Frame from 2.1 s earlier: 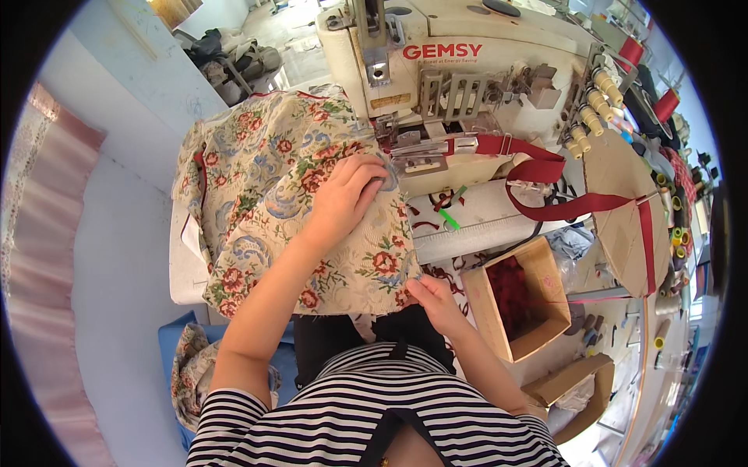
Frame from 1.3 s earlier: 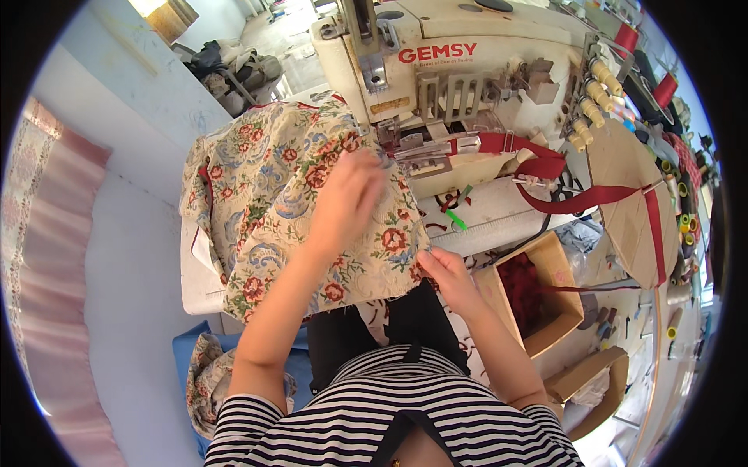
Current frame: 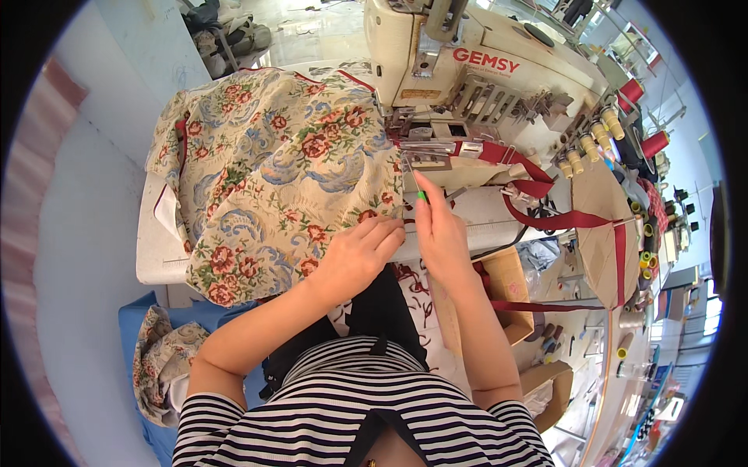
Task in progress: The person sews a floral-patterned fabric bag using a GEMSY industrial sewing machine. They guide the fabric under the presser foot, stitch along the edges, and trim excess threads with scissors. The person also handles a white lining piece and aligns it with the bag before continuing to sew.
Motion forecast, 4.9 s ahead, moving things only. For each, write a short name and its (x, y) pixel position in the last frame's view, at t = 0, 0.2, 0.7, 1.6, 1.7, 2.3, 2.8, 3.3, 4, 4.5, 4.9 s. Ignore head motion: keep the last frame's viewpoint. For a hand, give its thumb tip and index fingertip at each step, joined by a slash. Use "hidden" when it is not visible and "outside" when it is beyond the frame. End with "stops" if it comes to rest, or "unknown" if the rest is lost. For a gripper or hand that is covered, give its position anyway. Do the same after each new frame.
left hand: (386, 245)/(401, 230) (385, 244)/(399, 228) (387, 245)/(400, 229) (388, 239)/(402, 225) (389, 238)/(402, 226) (392, 238)/(404, 224) (391, 234)/(404, 220) (390, 231)/(402, 219) (393, 228)/(405, 214) stops
right hand: (418, 204)/(419, 177) (412, 194)/(413, 168) (408, 188)/(410, 165) (414, 184)/(412, 164) (412, 185)/(411, 164) (414, 184)/(412, 163) (416, 186)/(413, 167) (419, 186)/(418, 169) (416, 181)/(418, 170) (411, 181)/(411, 165) (414, 178)/(412, 165)

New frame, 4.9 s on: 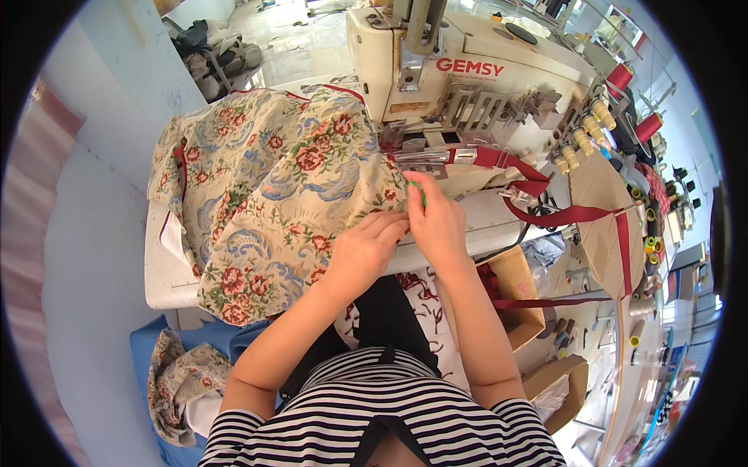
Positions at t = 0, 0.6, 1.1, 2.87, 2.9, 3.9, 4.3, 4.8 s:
floral fabric piece with red trim: (278, 196) (279, 194) (282, 192) (278, 189) (278, 189) (273, 187) (284, 180) (288, 177)
green-handled pointed tool: (420, 194) (442, 207) (441, 235) (437, 220) stops
left hand: (390, 238)/(404, 224) (389, 228)/(405, 216) (383, 218)/(401, 202) (375, 201)/(384, 188) (375, 200)/(385, 186) (364, 201)/(388, 183) (364, 187)/(389, 174) (358, 179)/(386, 169)
right hand: (412, 189)/(410, 177) (428, 197)/(427, 183) (435, 239)/(437, 227) (396, 210)/(382, 221) (395, 211)/(380, 223) (384, 198)/(372, 205) (373, 198)/(363, 204) (530, 221)/(530, 207)

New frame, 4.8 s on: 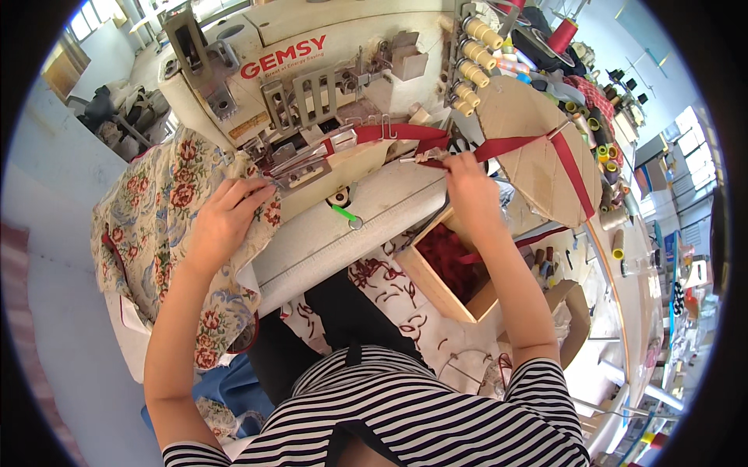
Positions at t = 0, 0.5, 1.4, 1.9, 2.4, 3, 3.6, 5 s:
floral fabric piece with red trim: (185, 233) (186, 234) (177, 244) (177, 244) (179, 243) (188, 251) (195, 256) (218, 261)
left hand: (249, 207)/(269, 188) (253, 209)/(272, 189) (257, 220)/(277, 197) (258, 217)/(274, 195) (255, 214)/(275, 187) (251, 211)/(278, 182) (254, 209)/(279, 180) (252, 154)/(246, 131)
right hand: (452, 178)/(447, 163) (475, 167)/(480, 161) (278, 217)/(268, 225) (280, 204)/(275, 219) (268, 235)/(267, 247) (269, 250)/(265, 260) (297, 275)/(285, 280) (355, 333)/(344, 334)

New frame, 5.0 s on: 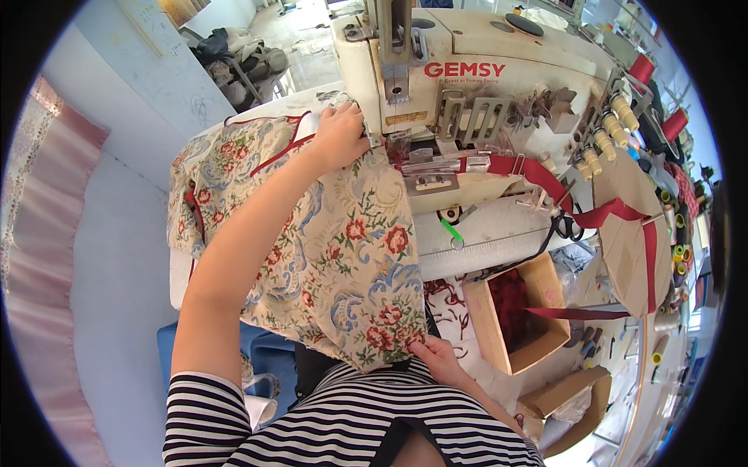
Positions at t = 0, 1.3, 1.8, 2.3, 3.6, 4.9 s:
floral fabric piece with red trim: (310, 233) (304, 224) (294, 217) (282, 212) (288, 213) (287, 249)
left hand: (375, 143)/(374, 119) (332, 104)/(328, 96) (350, 154)/(351, 146) (376, 235)/(398, 212) (374, 199)/(392, 184) (356, 291)/(367, 284)
right hand: (412, 346)/(400, 343) (399, 283)/(391, 288) (399, 254)/(387, 257) (396, 219)/(380, 219) (374, 269)/(360, 263) (386, 311)/(404, 319)

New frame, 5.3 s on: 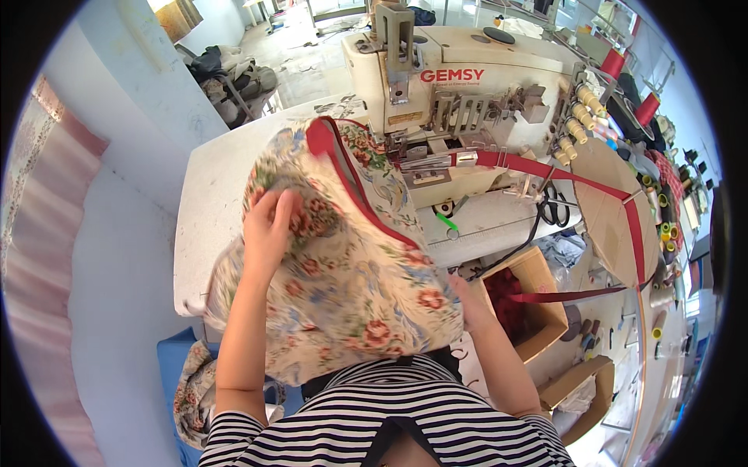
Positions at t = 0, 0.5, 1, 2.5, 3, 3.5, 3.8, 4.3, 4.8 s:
floral fabric piece with red trim: (333, 255) (339, 251) (343, 247) (331, 234) (329, 234) (335, 241) (337, 245) (341, 239) (326, 238)
left hand: (289, 196)/(292, 201) (382, 263)/(373, 267) (400, 272)/(403, 270) (379, 231)/(385, 236) (409, 310)/(421, 253) (385, 283)/(398, 267) (387, 279)/(399, 265) (397, 283)/(405, 267) (408, 284)/(418, 270)
right hand: (438, 277)/(418, 276) (430, 254)/(412, 253) (427, 260)/(416, 264) (421, 235)/(419, 251) (418, 276)/(406, 273) (614, 302)/(619, 303) (533, 313)/(531, 313) (665, 321)/(656, 314) (448, 234)/(448, 219)

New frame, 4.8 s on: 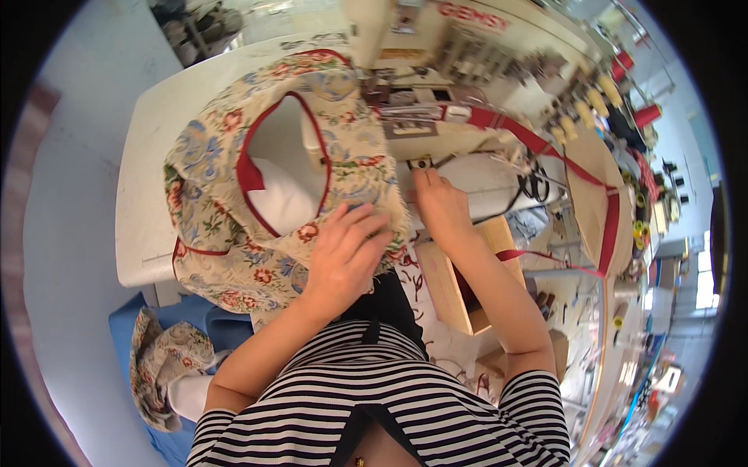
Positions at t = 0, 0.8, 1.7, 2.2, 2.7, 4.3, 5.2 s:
floral fabric piece with red trim: (280, 193) (268, 204) (277, 193) (279, 193) (282, 194) (281, 212) (282, 211)
green-handled pointed tool: (427, 176) (431, 167) (428, 156) (420, 153) (423, 159) (414, 135) (414, 135)
left hand: (376, 249)/(389, 234) (395, 252)/(400, 234) (396, 255)/(403, 236) (397, 252)/(402, 235) (396, 254)/(404, 235) stops
right hand: (418, 192)/(419, 176) (421, 175)/(417, 153) (417, 158)/(408, 138) (411, 162)/(404, 133) (407, 159)/(402, 135) (395, 138)/(395, 120) (396, 142)/(394, 123)

